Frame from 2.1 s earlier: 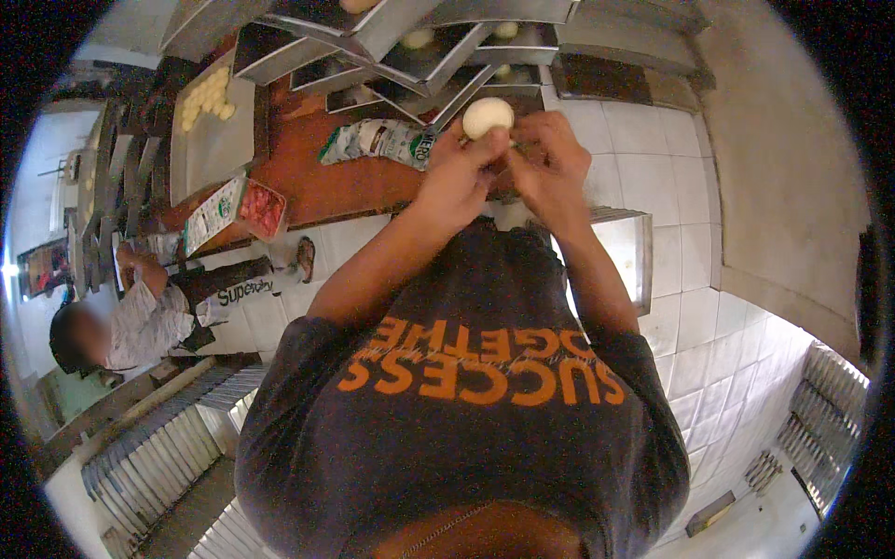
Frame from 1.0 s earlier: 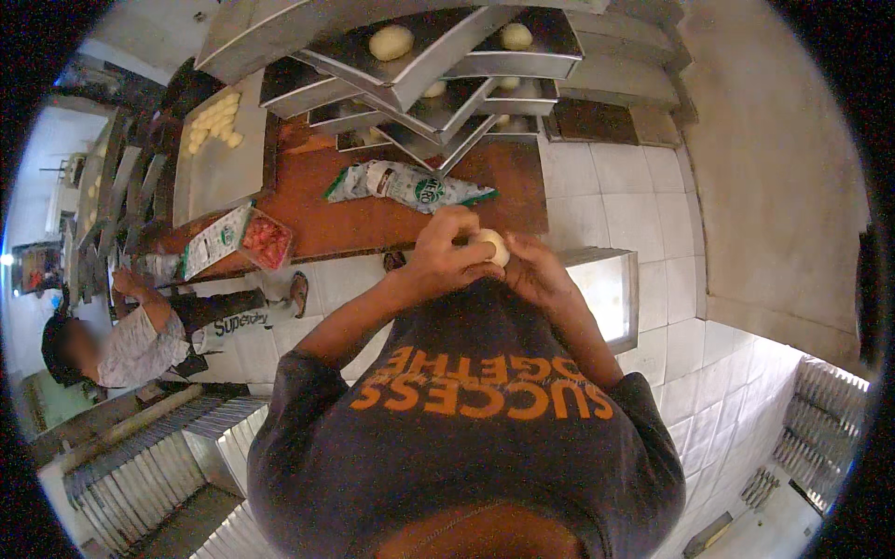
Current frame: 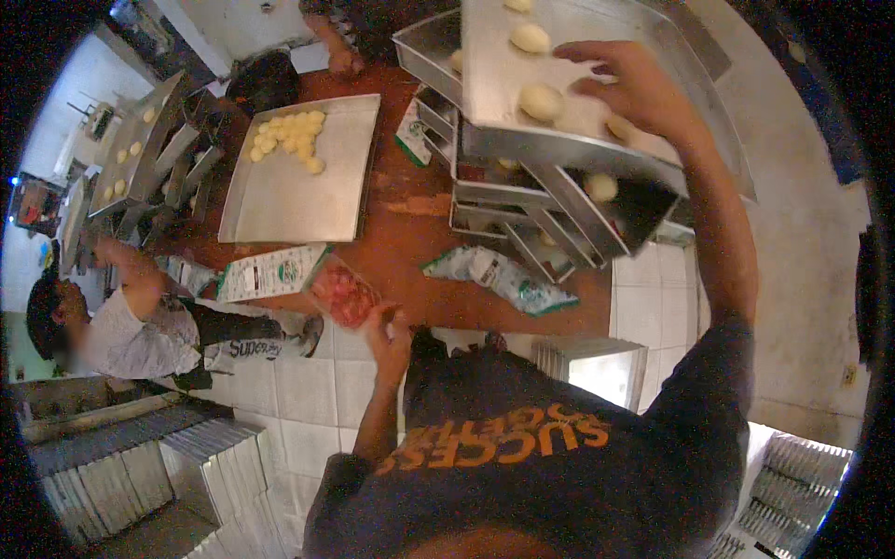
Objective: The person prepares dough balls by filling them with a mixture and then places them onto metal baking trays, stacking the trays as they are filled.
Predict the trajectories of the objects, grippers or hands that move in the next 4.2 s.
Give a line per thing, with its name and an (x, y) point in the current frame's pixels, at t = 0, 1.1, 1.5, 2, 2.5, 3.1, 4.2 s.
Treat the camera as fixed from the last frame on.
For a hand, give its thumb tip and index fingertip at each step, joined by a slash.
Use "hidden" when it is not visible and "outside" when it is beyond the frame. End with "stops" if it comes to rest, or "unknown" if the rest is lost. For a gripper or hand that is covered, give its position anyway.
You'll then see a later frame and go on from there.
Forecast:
pale dough ball: hidden (441, 303) (431, 297) (435, 286) (440, 294) (519, 295) (590, 316)
green and white filling bag: (499, 277) (487, 270) (480, 279) (497, 286) (529, 297) stops
left hand: (395, 310)/(389, 303) (443, 296)/(443, 289) (438, 297)/(430, 293) (421, 282)/(433, 278) (416, 293)/(433, 284) (503, 287)/(518, 276) (599, 317)/(595, 308)
right hand: (583, 85)/(567, 57) (488, 278)/(489, 251) (467, 273)/(457, 240) (490, 280)/(476, 259) (455, 291)/(451, 277) (527, 313)/(529, 290) (599, 331)/(608, 321)

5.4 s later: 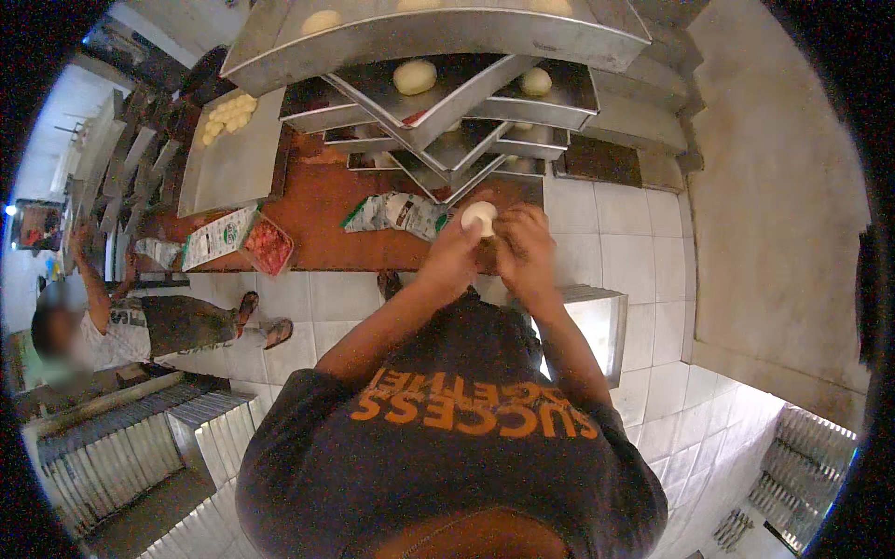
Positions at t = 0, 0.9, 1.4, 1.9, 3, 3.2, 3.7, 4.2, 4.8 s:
pale dough ball: (480, 218) (478, 204) (479, 204) (536, 231) outside outside stops
pale dough ball: hidden hidden hidden hidden hidden hidden (252, 111) (249, 122) (341, 241)
left hand: (487, 224)/(487, 206) (483, 212)/(490, 206) (494, 227)/(490, 204) (520, 247)/(537, 235) (339, 217)/(326, 201) (308, 217)/(298, 206) (253, 141)/(244, 144) (252, 141)/(244, 148) (345, 256)/(340, 241)
right hand: (494, 239)/(498, 226) (495, 230)/(499, 205) (520, 243)/(528, 227) (562, 224)/(541, 209) outside outside (522, 123)/(544, 159) (374, 226)/(377, 230) (396, 218)/(396, 193)

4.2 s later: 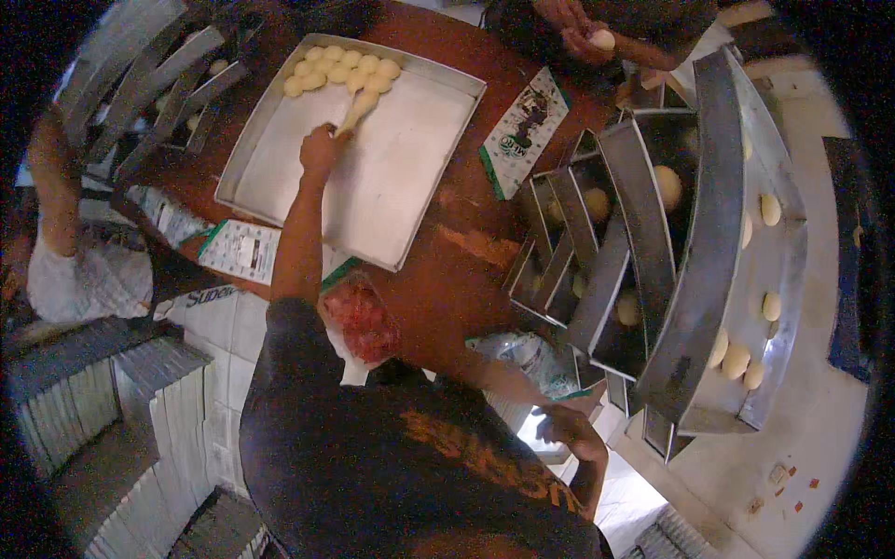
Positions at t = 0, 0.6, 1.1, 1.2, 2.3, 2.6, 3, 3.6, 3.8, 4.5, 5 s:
pale dough ball: (359, 108) (451, 354) (444, 341) (448, 337) (530, 387) (552, 406) (590, 419) (576, 435) (566, 430) (539, 439) (604, 459)
left hand: (349, 133)/(330, 132) (439, 359)/(440, 342) (439, 331)/(441, 323) (441, 328)/(447, 320) (497, 393)/(535, 389) (547, 391)/(563, 384) (588, 420)/(589, 413) (583, 438)/(588, 431) (567, 432)/(573, 430) (545, 450)/(552, 439) (603, 469)/(605, 455)
right hand: (554, 434)/(540, 419) (515, 357)/(524, 332) (507, 342)/(504, 313) (519, 347)/(515, 321) (535, 395)/(543, 384) (546, 425)/(558, 410) (588, 432)/(601, 421) (577, 448)/(590, 441) (564, 451)/(576, 446) (541, 456)/(557, 452) (600, 481)/(611, 482)

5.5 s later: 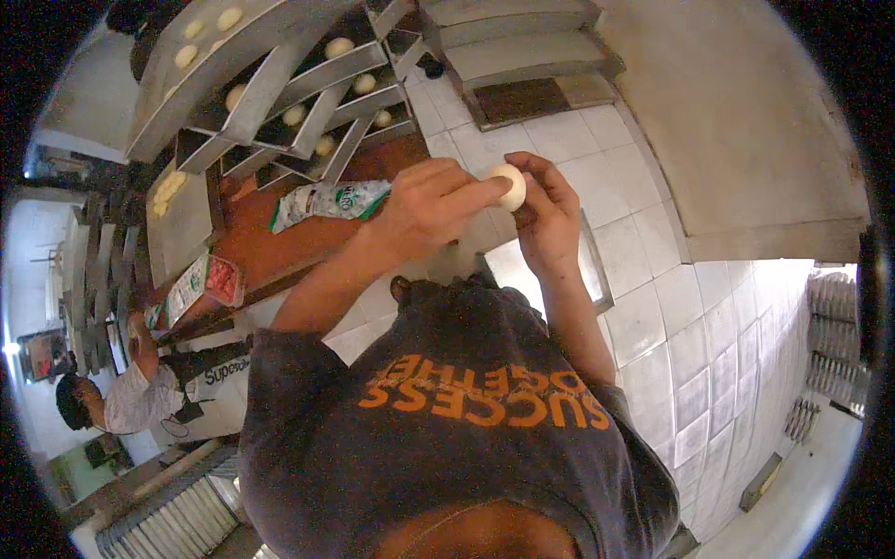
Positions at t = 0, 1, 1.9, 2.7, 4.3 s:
pale dough ball: (505, 187) (381, 105) outside stops
left hand: (480, 208)/(491, 179) (329, 176)/(316, 159) (278, 214)/(282, 207) (460, 245)/(461, 243) (257, 332)/(262, 328)
right hand: (527, 173)/(512, 159) (395, 72)/(385, 79) outside (518, 287)/(518, 297) unknown

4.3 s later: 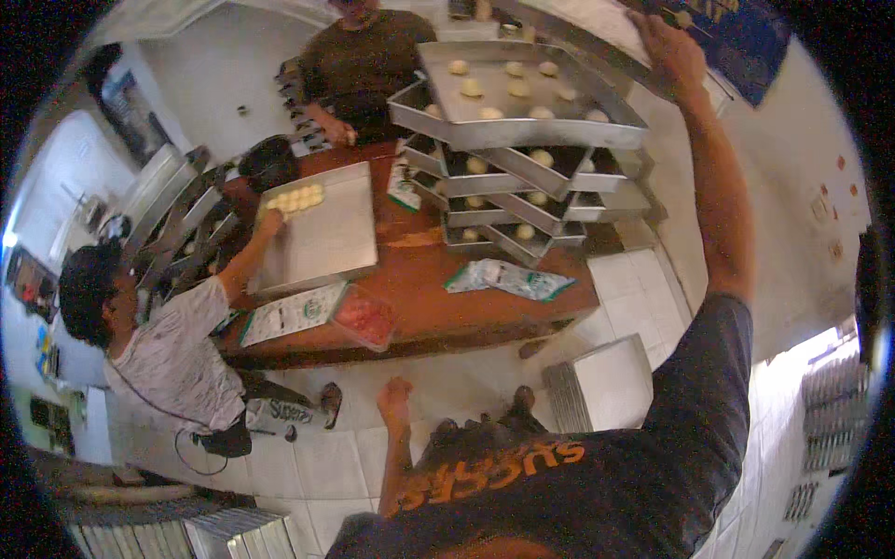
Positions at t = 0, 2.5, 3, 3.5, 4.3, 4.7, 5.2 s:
pale dough ball: hidden hidden hidden hidden (321, 209) (314, 239) (425, 305)
metal baking tray: (615, 31) (543, 87) stops
right hand: (641, 30)/(647, 24) (722, 327)/(715, 283) (746, 320)/(737, 277) (483, 321)/(475, 317) (459, 330)/(465, 324) (447, 295)/(443, 282) (501, 341)/(498, 332)

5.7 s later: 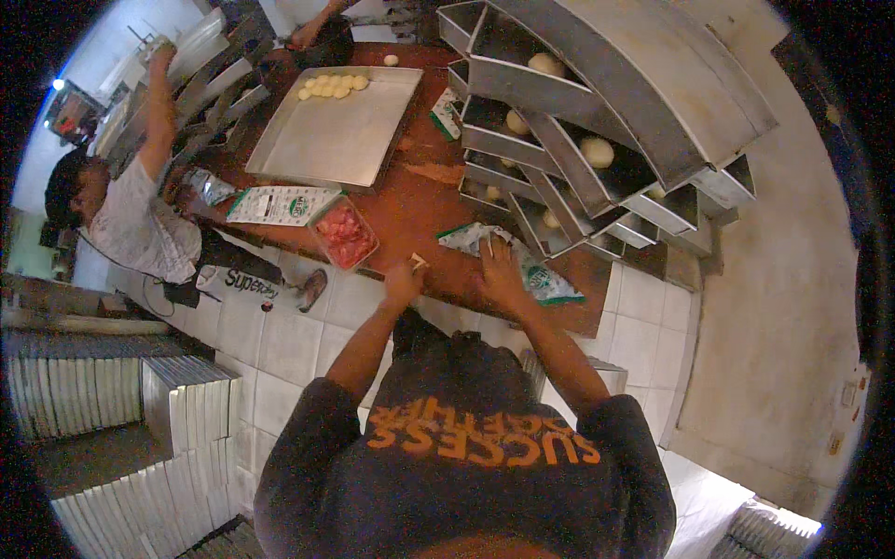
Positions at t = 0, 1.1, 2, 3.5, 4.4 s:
pale dough ball: (418, 261) (410, 247) (401, 228) (537, 278) (525, 285)
green and white filling bag: (510, 256) (495, 251) (489, 263) (526, 264) (526, 264)
left hand: (426, 272)/(417, 270) (398, 242)/(408, 239) (379, 231)/(394, 225) (546, 277)/(547, 283) (521, 286)/(531, 291)
right hand: (479, 272)/(486, 243) (485, 241)/(478, 216) (476, 254)/(471, 233) (541, 301)/(549, 291) (523, 305)/(536, 297)

